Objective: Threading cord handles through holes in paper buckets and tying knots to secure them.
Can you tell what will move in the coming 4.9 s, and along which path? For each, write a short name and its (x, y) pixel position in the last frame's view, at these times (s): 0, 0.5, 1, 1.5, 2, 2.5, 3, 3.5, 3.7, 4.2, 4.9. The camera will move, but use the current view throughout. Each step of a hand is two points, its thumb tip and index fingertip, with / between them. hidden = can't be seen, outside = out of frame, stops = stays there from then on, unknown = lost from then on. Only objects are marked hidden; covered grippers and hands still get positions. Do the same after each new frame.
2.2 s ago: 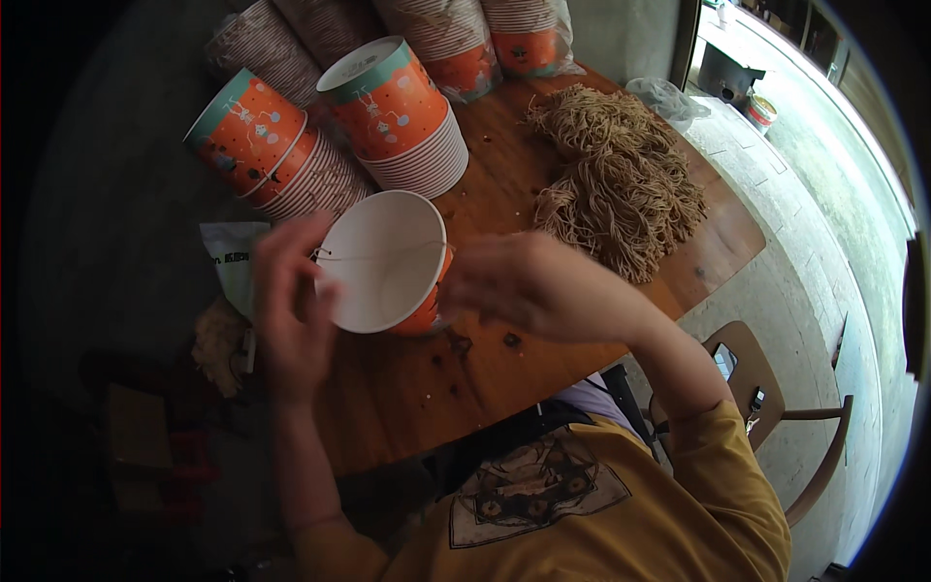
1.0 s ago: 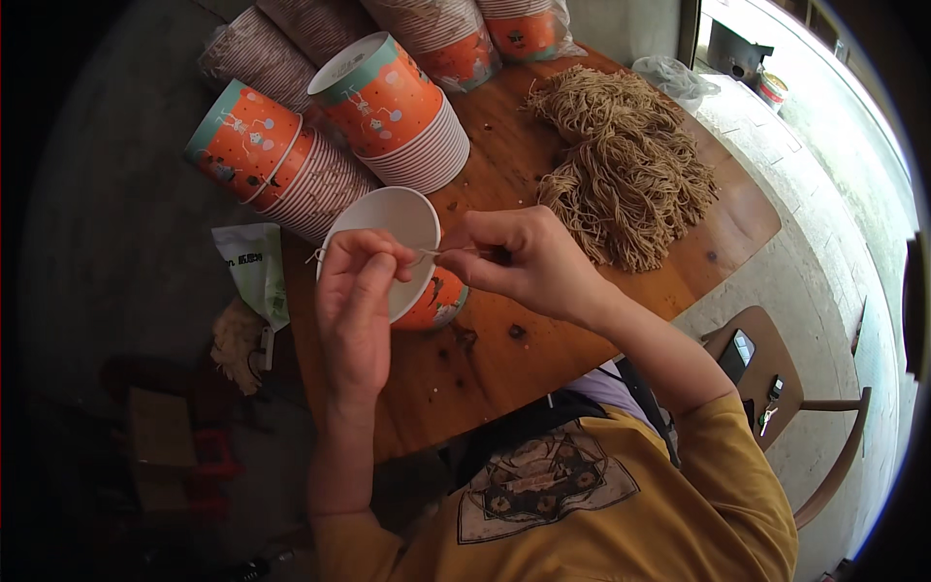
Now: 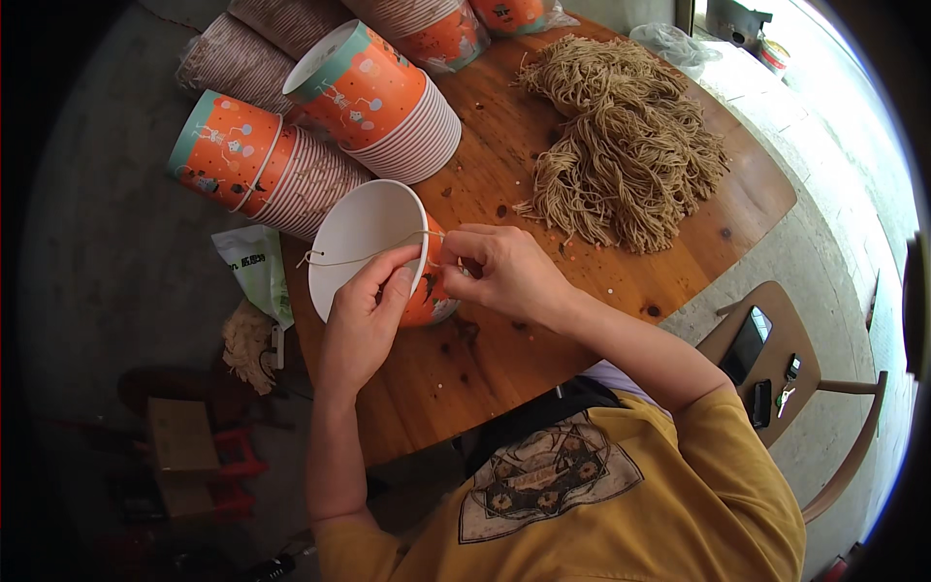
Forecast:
tan twine cord: (387, 249) (386, 246) (420, 253) (384, 249) (401, 226) (416, 216) (425, 222) (433, 236) (434, 241) (438, 245) (429, 257)
left hand: (405, 269)/(417, 249) (410, 264)/(424, 248) (388, 239)/(395, 247) (421, 222)/(432, 220) (441, 233)/(456, 234) (439, 224)/(454, 223) (440, 227)/(458, 221) (451, 241)/(456, 228) (451, 241)/(456, 214) (455, 261)/(459, 216) (452, 259)/(435, 216)
right hand: (453, 272)/(456, 264) (447, 269)/(441, 254) (471, 273)/(474, 261) (424, 252)/(432, 236) (427, 213)/(438, 197) (453, 251)/(472, 238) (471, 228)/(487, 224) (478, 229)/(451, 208) (469, 231)/(421, 217) (476, 246)/(465, 228) (456, 257)/(465, 235)

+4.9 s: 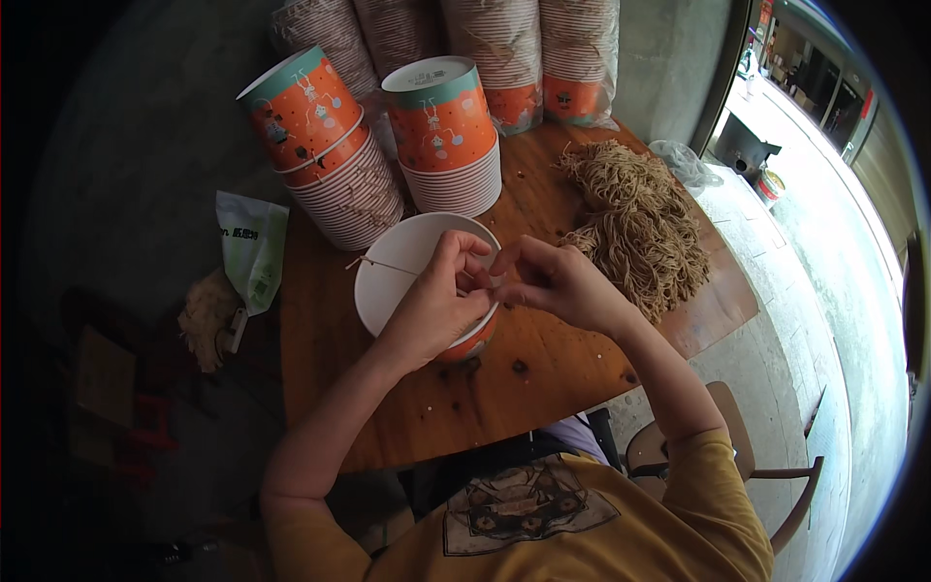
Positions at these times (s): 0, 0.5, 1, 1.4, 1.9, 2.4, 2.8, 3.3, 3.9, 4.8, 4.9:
orange Halloween paper bucket: (428, 287) (427, 285) (429, 285) (429, 283) (430, 284) (431, 282) (432, 282) (434, 282) (436, 279) (444, 278) (447, 279)
tan twine cord: (473, 285) (469, 285) (481, 282) (484, 285) (486, 283) (488, 280) (490, 276) (488, 272) (493, 277) (497, 290) (501, 296)
left hand: (489, 293)/(486, 253) (479, 292)/(485, 259) (484, 292)/(479, 282) (483, 289)/(479, 279) (487, 290)/(483, 283) (487, 286)/(481, 279) (490, 282)/(482, 249) (490, 275)/(483, 242) (501, 283)/(493, 244) (509, 301)/(496, 276) (512, 307)/(496, 285)
right hand: (501, 291)/(511, 277) (500, 292)/(509, 280) (501, 290)/(508, 280) (503, 297)/(508, 287) (501, 290)/(508, 285) (501, 287)/(507, 282) (506, 283)/(510, 281) (511, 286)/(512, 272) (515, 264)/(514, 268) (526, 247)/(516, 244) (525, 249)/(514, 246)

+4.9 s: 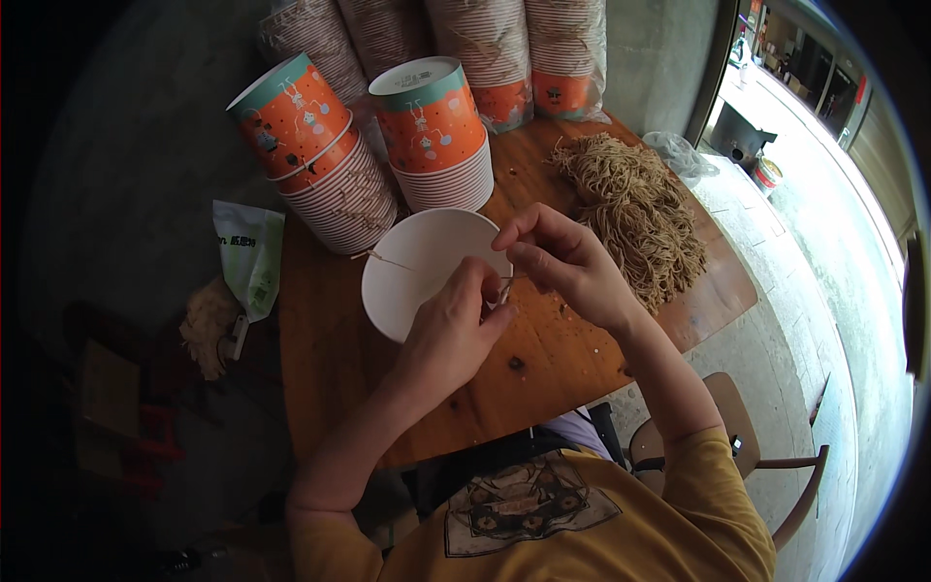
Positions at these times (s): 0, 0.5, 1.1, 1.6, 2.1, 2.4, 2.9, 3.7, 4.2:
orange Halloween paper bucket: (436, 279) (446, 286) (437, 318) (281, 40) (265, 94) (289, 113) stops
orange Halloween paper bucket: (428, 115) (428, 115) (428, 115) (428, 115) (428, 115) (422, 119) (423, 107) (420, 178) (431, 267)
tan twine cord: (492, 294) (436, 292) (474, 220) hidden hidden hidden hidden hidden hidden
left hand: (504, 304)/(487, 283) (486, 347)/(487, 327) (381, 245)/(387, 219) (150, 72)/(171, 51) (253, 90)/(205, 79) (272, 114)/(227, 99) (273, 119)/(222, 118) (345, 179)/(359, 155) (423, 304)/(422, 283)
right hand: (513, 247)/(503, 243) (491, 325)/(482, 316) (555, 249)/(517, 202) outside (300, 31)/(315, 28) (386, 122)/(398, 71) (392, 91)/(398, 74) (602, 167)/(592, 150) (621, 212)/(624, 206)

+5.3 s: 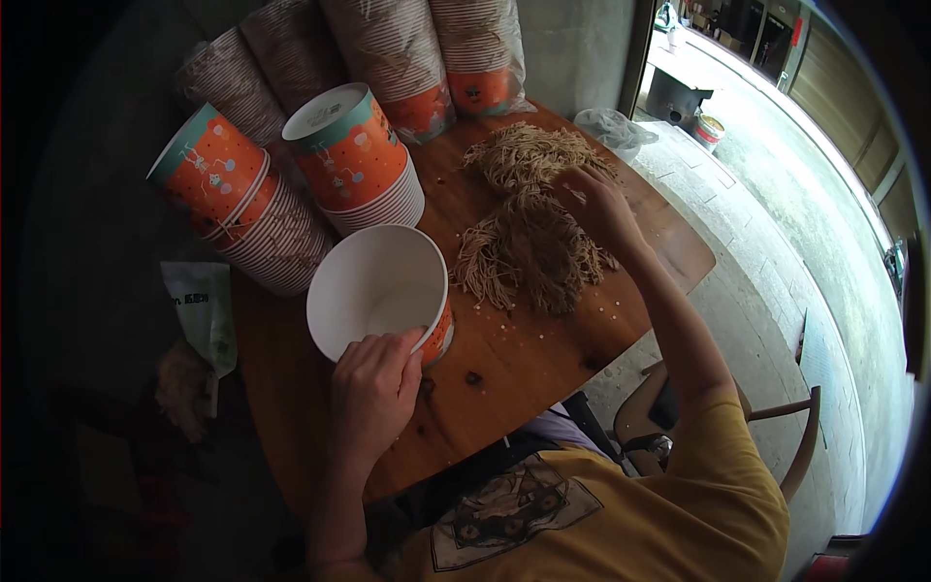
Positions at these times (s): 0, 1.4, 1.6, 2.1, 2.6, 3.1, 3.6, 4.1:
orange Halloween paper bucket: (381, 295) (340, 317) (334, 323) (344, 317) (345, 292) (368, 300) (375, 301) (378, 302)
tan twine cord: hidden (455, 323) (393, 323) (393, 315) (403, 266) (369, 323) (397, 335) (399, 335)
left hand: (417, 353)/(419, 332) (320, 358)/(317, 330) (309, 357)/(310, 325) (300, 348)/(304, 305) (308, 340)/(314, 321) (351, 345)/(346, 321) (375, 352)/(366, 318) (382, 354)/(375, 317)
right hand: (558, 194)/(560, 188) (380, 391)/(375, 381) (395, 340)/(391, 323) (405, 317)/(406, 310) (409, 284)/(412, 271) (385, 331)/(393, 319) (401, 343)/(418, 334) (404, 341)/(418, 336)

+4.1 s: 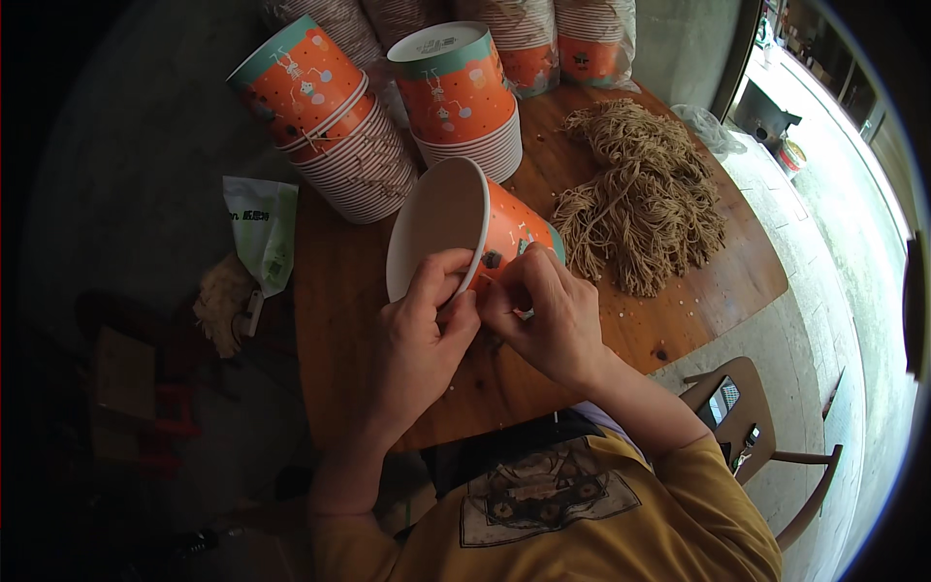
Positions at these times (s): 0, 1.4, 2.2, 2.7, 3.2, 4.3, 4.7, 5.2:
orange Halloween paper bucket: (473, 240) (521, 232) (514, 242) (509, 239) (508, 239) (512, 240) stops
tan twine cord: (489, 279) (556, 251) (566, 239) (571, 244) (567, 226) (583, 256) stops
left hand: (466, 295)/(468, 255) (540, 224)/(539, 234) (563, 241)/(560, 251) (575, 237)/(578, 249) (567, 240)/(578, 255) (571, 253)/(585, 241) (571, 257)/(576, 237) (577, 265)/(587, 231)
right hand: (491, 287)/(510, 284) (575, 269)/(575, 261) (567, 265)/(557, 276) (596, 237)/(571, 221) (566, 196)/(563, 186) (593, 268)/(600, 257) (585, 274)/(598, 257) (594, 261)/(596, 247)

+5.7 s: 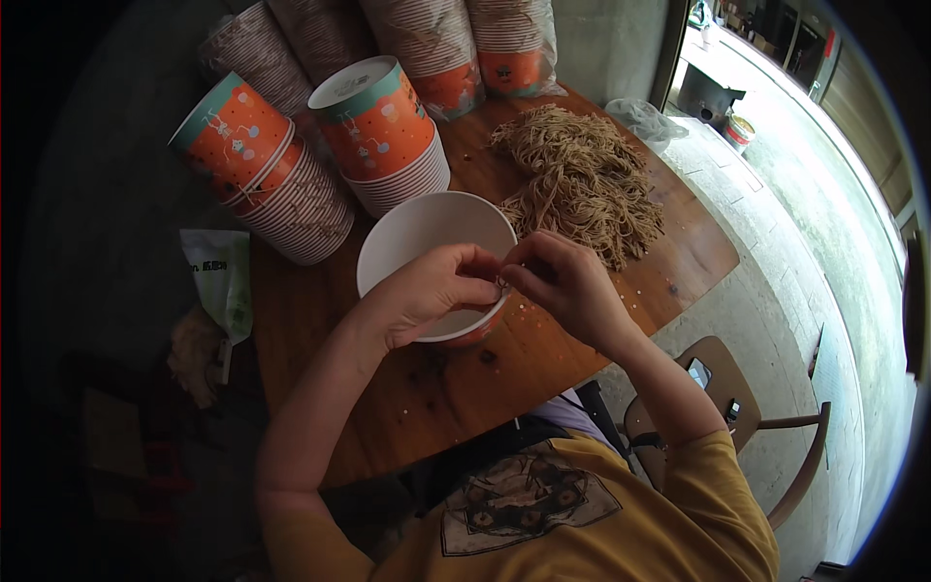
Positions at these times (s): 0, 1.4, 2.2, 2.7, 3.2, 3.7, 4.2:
left hand: (496, 289)/(502, 274) (491, 263)/(490, 253) (503, 261)/(505, 271) (507, 266)/(510, 274) (502, 262)/(504, 260) (497, 268)/(496, 267) (497, 273)/(498, 268)

